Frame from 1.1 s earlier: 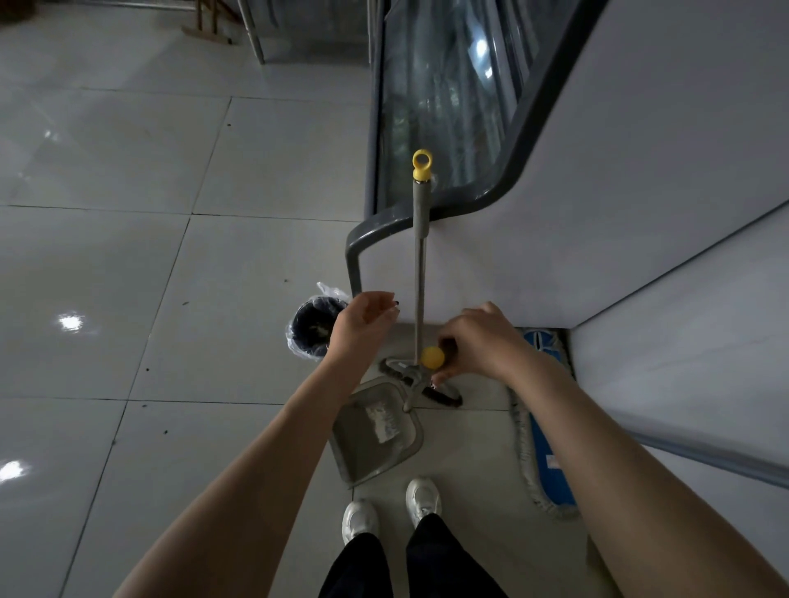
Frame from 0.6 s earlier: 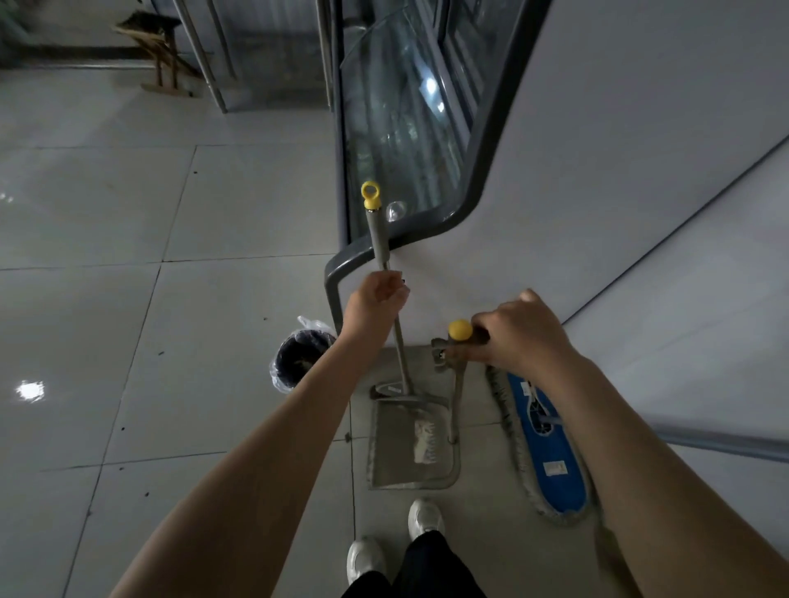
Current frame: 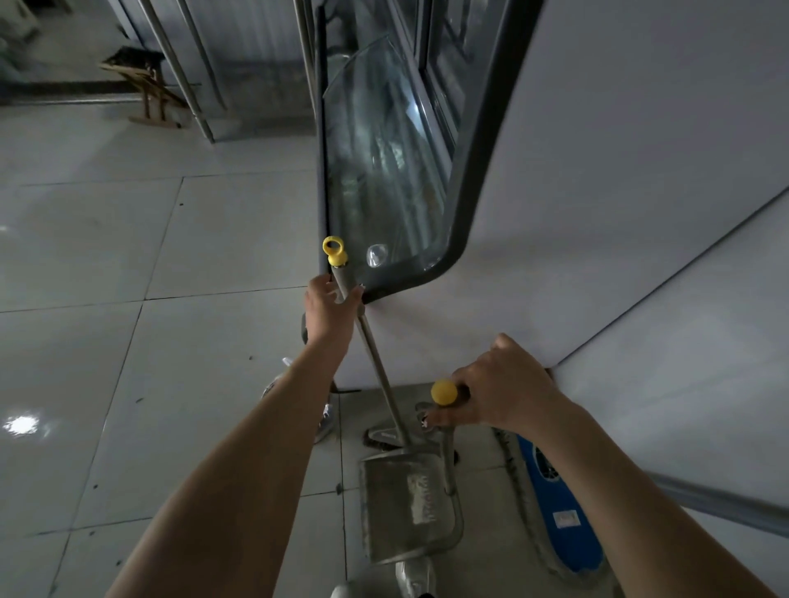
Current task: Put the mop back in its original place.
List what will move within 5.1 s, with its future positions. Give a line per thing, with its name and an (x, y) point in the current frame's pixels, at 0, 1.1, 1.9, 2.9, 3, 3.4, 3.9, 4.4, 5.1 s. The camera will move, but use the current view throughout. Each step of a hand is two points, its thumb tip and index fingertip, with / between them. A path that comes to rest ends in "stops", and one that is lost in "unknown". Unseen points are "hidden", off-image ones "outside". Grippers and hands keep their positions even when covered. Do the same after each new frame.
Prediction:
grey broom with yellow hanging loop: (366, 339) (354, 335) (341, 510) (211, 552) (211, 552) (220, 529) (242, 513) (240, 510) (250, 522)
grey long-handled dustpan: (413, 496) (373, 488) (439, 557) (339, 514) (334, 509) (333, 494) (335, 488) (335, 497) (318, 527)
left hand: (360, 286)/(331, 278) (381, 246)/(363, 251) (323, 284)/(288, 298) (256, 374)/(237, 382) (258, 372)/(240, 381) (269, 374)/(251, 382) (293, 370)/(275, 371) (292, 360)/(271, 362) (312, 362)/(303, 337)
right hand: (428, 425)/(462, 396) (397, 436)/(445, 438) (430, 475)/(434, 441) (366, 368)/(351, 366) (358, 366)/(343, 361) (336, 352)/(330, 325) (326, 349)/(328, 324) (356, 368)/(339, 339) (299, 416)/(316, 393)

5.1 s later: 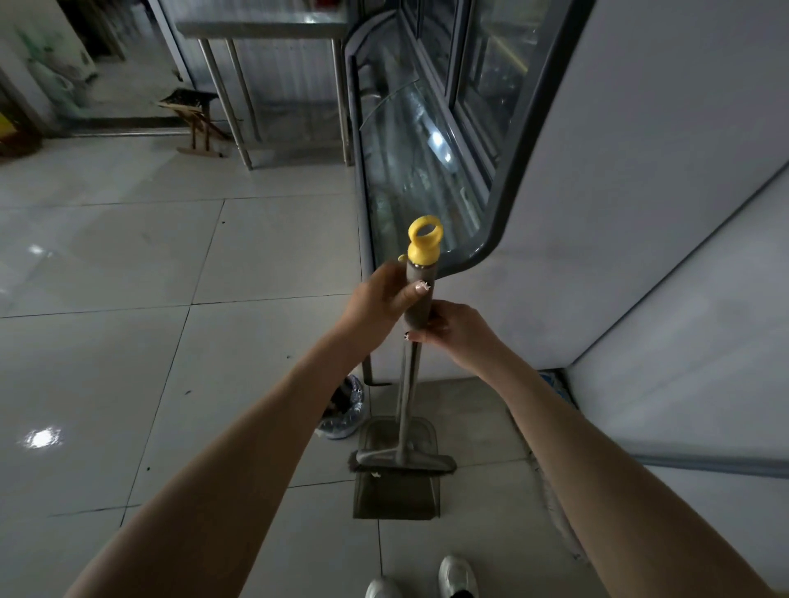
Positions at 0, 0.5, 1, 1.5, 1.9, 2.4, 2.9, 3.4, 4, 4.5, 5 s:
grey broom with yellow hanging loop: (411, 358) (423, 327) (423, 305) (408, 292) (408, 288) (415, 288) (428, 294) stops
grey long-handled dustpan: (398, 446) (398, 446) (401, 416) (376, 410) (377, 408) (375, 409) (376, 405) (376, 408) (381, 407) stops
left hand: (429, 281)/(414, 273) (412, 346)/(419, 330) (417, 343)/(407, 331) (422, 345)/(412, 297) (425, 344)/(419, 313) (426, 353)/(422, 312) (424, 343)/(420, 310) (426, 342)/(423, 313) (428, 340)/(422, 314) (425, 336)/(418, 316) (423, 341)/(416, 318)
right hand: (403, 335)/(410, 323) (423, 293)/(423, 276) (423, 274)/(425, 261) (415, 273)/(413, 251) (423, 264)/(421, 248) (426, 270)/(430, 253) (412, 304)/(414, 274) (417, 304)/(413, 279) (420, 307)/(417, 278) (416, 307)/(415, 282) (410, 310)/(415, 291)

